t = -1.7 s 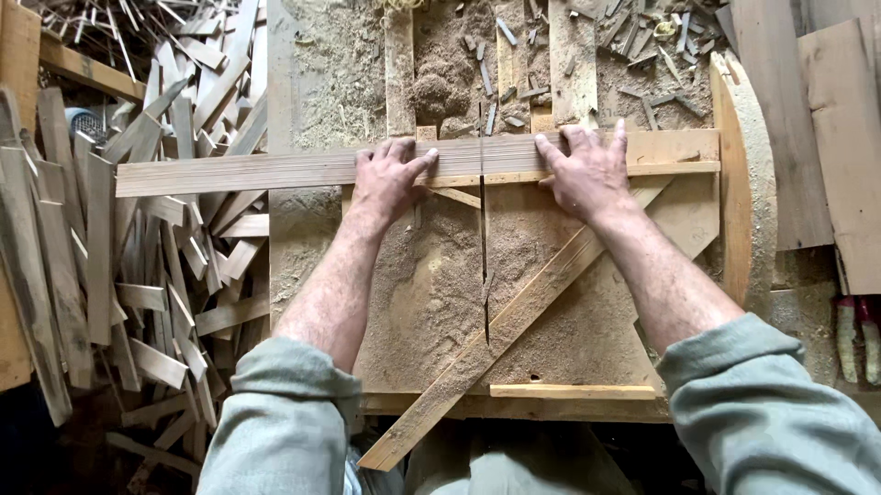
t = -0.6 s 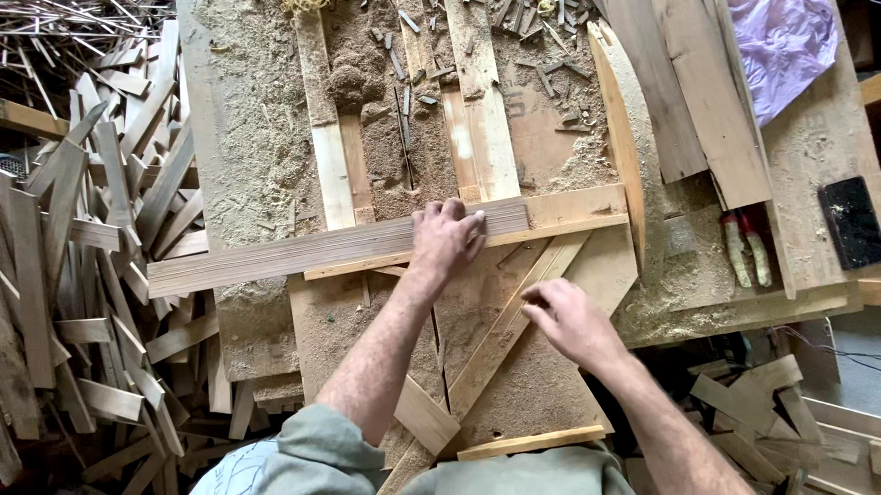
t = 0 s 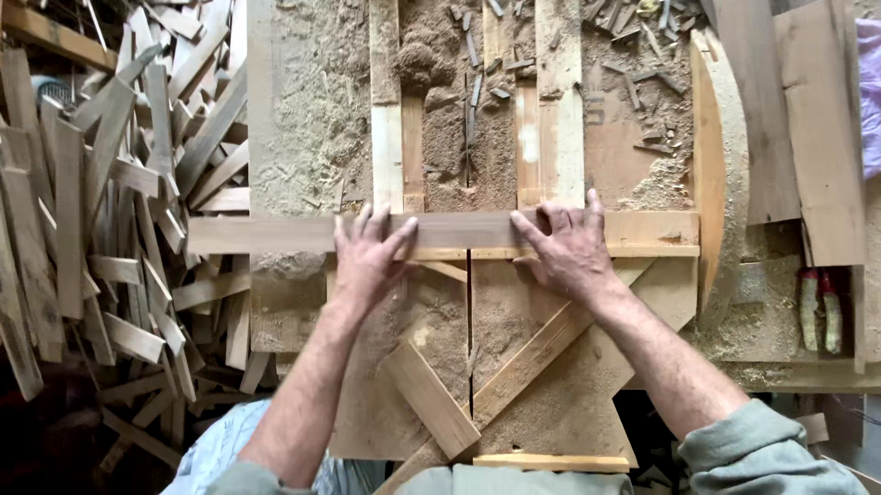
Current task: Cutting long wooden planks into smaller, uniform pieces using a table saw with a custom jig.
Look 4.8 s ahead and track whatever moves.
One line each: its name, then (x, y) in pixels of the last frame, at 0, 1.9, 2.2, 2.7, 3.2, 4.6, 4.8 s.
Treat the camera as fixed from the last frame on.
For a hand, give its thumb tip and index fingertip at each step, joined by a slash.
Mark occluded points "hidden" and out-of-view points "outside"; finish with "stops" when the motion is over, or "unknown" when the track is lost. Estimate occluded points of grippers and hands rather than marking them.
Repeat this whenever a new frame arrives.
wooden crosscut sled jig: (502, 334) (495, 326) (495, 326) (502, 346) (500, 262) (498, 351) (498, 351)
straight-grained wooden plank: (385, 232) (399, 235) (431, 244) (441, 244) (438, 154) (490, 236) (493, 238)
left hand: (417, 267)/(418, 220) (465, 259)/(476, 230) (495, 264)/(510, 239) (425, 283)/(431, 235) (404, 188)/(409, 150) (510, 255)/(520, 235) (496, 264)/(511, 234)
right hand: (518, 253)/(515, 210) (534, 391)/(532, 385) (559, 328)/(558, 305) (513, 270)/(513, 224) (516, 176)/(514, 133) (544, 296)/(553, 264) (521, 272)/(519, 225)

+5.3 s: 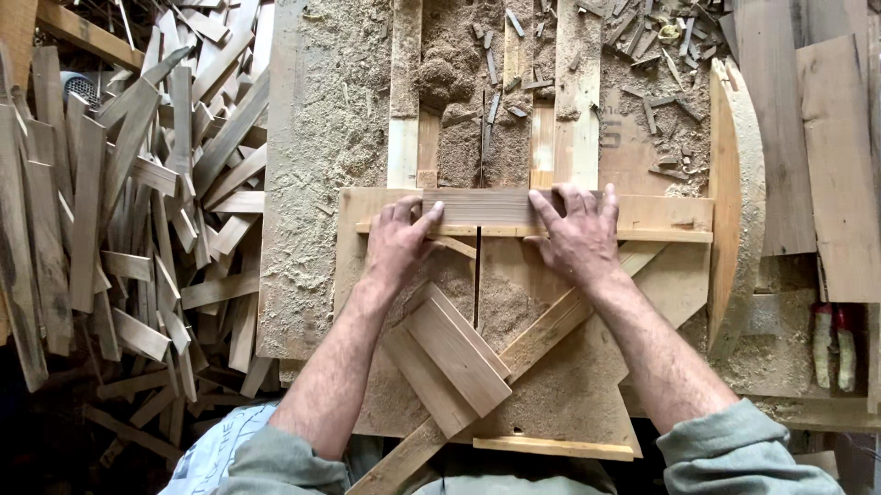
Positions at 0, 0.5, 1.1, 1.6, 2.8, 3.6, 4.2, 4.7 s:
wooden crosscut sled jig: (509, 316) (511, 249) (501, 355) stops
straight-grained wooden plank: (489, 208) (510, 141) (524, 317) (458, 402) (441, 393) (397, 444) outside hidden
short cut wood piece: (424, 384) (424, 384) (424, 384) (424, 384) (420, 407) (401, 439) hidden hidden
short cut wood piece: (456, 360) (456, 360) (456, 360) hidden hidden (403, 428) hidden hidden
short cut wood piece: (469, 331) (469, 331) (469, 331) hidden hidden (406, 411) hidden hidden
small wood offcut: hidden (448, 141) (441, 225) (517, 455) hidden hidden hidden hidden
left hand: (434, 250)/(440, 209) (433, 184)/(442, 146) (427, 241)/(427, 225) (483, 459)/(479, 469) (431, 407)/(421, 396) (427, 452)/(394, 422) outside outside/(246, 494)
right hand: (534, 238)/(535, 195) (534, 174)/(537, 130) (533, 322)/(534, 307) (530, 442)/(522, 421) (443, 417)/(469, 376) (411, 449)/(413, 412) outside outside

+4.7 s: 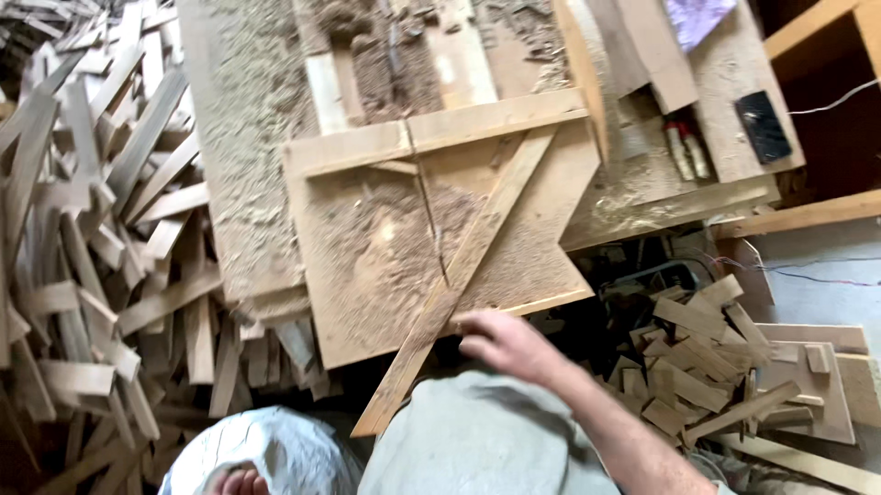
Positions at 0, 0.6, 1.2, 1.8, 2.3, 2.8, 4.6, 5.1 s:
light tan wooden plank: (658, 48) (630, 43) (547, 142) (330, 206) (295, 172) (307, 171) (310, 178) (345, 174)
left hand: (259, 471)/(242, 467) (372, 320)/(385, 321) (551, 80)/(550, 87) (371, 205)/(381, 166) (324, 175)/(339, 135) (368, 183)/(369, 141) (372, 177)/(369, 145) (408, 157)/(413, 139)
right hand: (463, 345)/(452, 322) (684, 104)/(687, 117) (531, 263)/(514, 250) (445, 170)/(444, 159) (402, 184)/(399, 153) (419, 180)/(408, 152) (487, 75)/(487, 65) unknown

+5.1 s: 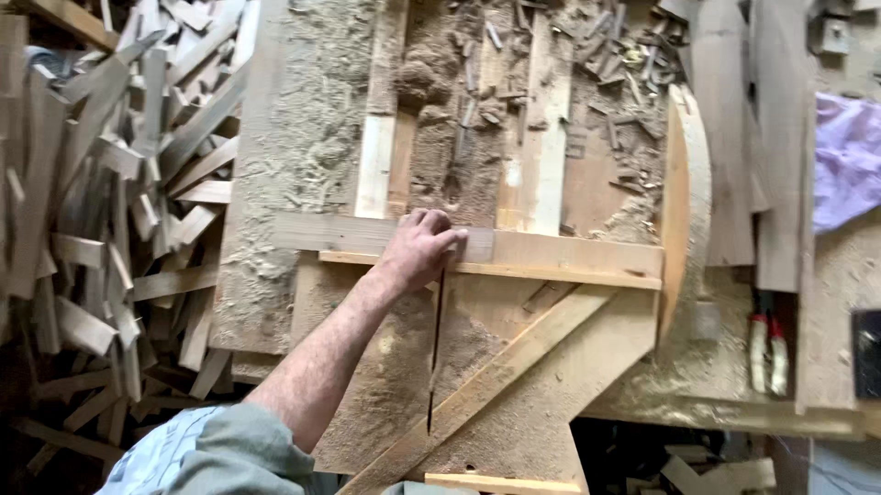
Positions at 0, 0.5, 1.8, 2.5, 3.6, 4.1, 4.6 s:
wooden crosscut sled jig: (471, 351) (471, 351) (470, 332) (484, 257) (465, 351) stops
light tan wooden plank: (384, 238) (449, 245) (446, 227) (459, 149) (503, 245) (508, 246) (534, 281)
left hand: (452, 256)/(463, 241) (522, 259)/(528, 252) (387, 258)/(395, 217) (396, 186)/(403, 148) (488, 269)/(491, 251) (382, 269)/(379, 248) (416, 452)/(428, 389)

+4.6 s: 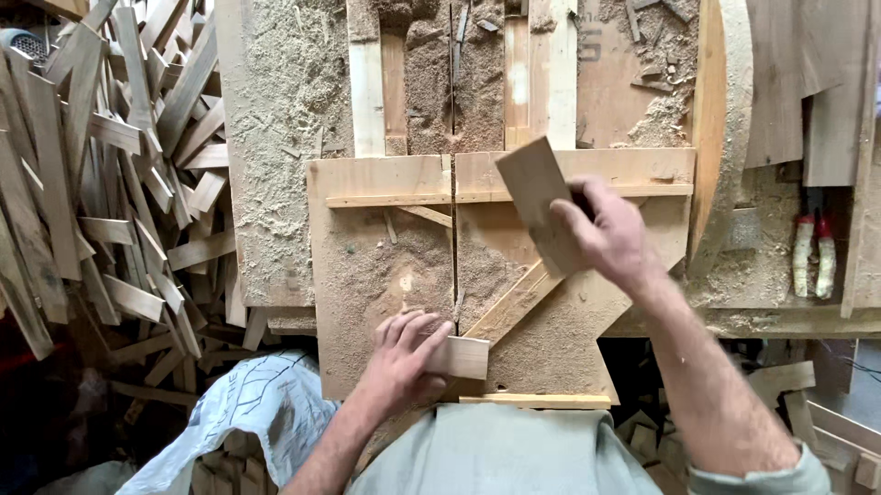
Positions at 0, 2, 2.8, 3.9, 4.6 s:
light tan wooden plank: (546, 206) outside hidden hidden hidden
grey-brown wooden plank: (774, 76) hidden (766, 88) (321, 218) (313, 190)
right hand: (554, 209)/(554, 198) outside (769, 174)/(785, 176) (471, 225)/(487, 210) (459, 226)/(448, 193)

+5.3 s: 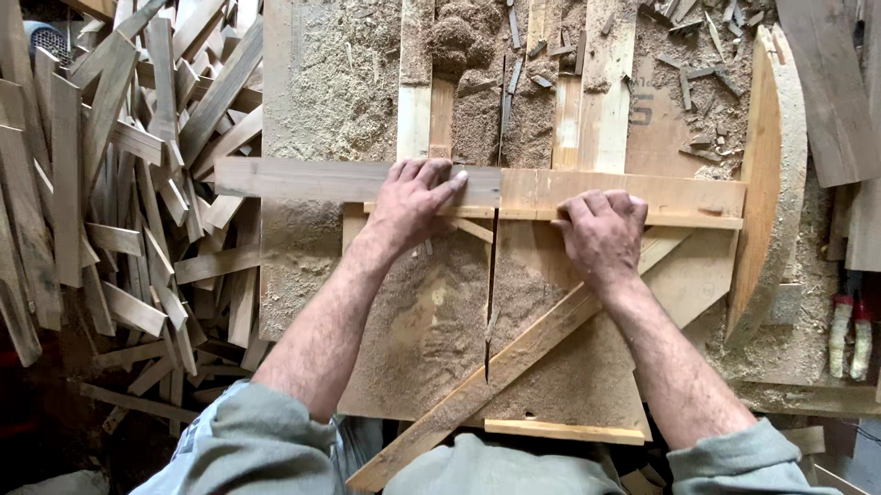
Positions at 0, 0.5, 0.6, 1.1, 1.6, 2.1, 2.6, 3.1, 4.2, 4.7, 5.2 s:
wooden crosscut sled jig: (526, 296) (530, 235) (529, 240) (517, 345) (527, 343) (527, 343) (527, 343) (520, 340) (529, 266) (522, 351) (522, 351)
grey-brown wooden plank: (358, 182) (357, 112) (358, 118) (353, 222) (364, 218) (454, 221) (477, 226) (480, 224) (479, 150) (416, 224) (411, 226)
short grey-brown wood piece: hidden hidden hidden hidden hidden hidden hidden hidden hidden (491, 356) (475, 377)
left hand: (444, 229)/(461, 181) (444, 162)/(463, 114) (443, 170)/(462, 121) (459, 256)/(460, 219) (469, 224)/(482, 205) (567, 223)/(576, 210) (574, 222)/(583, 199) (430, 263)/(444, 216) (434, 189)/(449, 145) (427, 248)/(428, 224) (431, 232)/(430, 205)
right hand: (564, 222)/(567, 212) (564, 153)/(571, 144) (561, 162)/(567, 153) (574, 292)/(569, 275) (614, 342)/(607, 330) (636, 353)/(628, 341) (579, 249)/(595, 190) (545, 262)/(557, 209) (539, 174)/(545, 131) (501, 345)/(503, 333) (561, 370)/(554, 351)

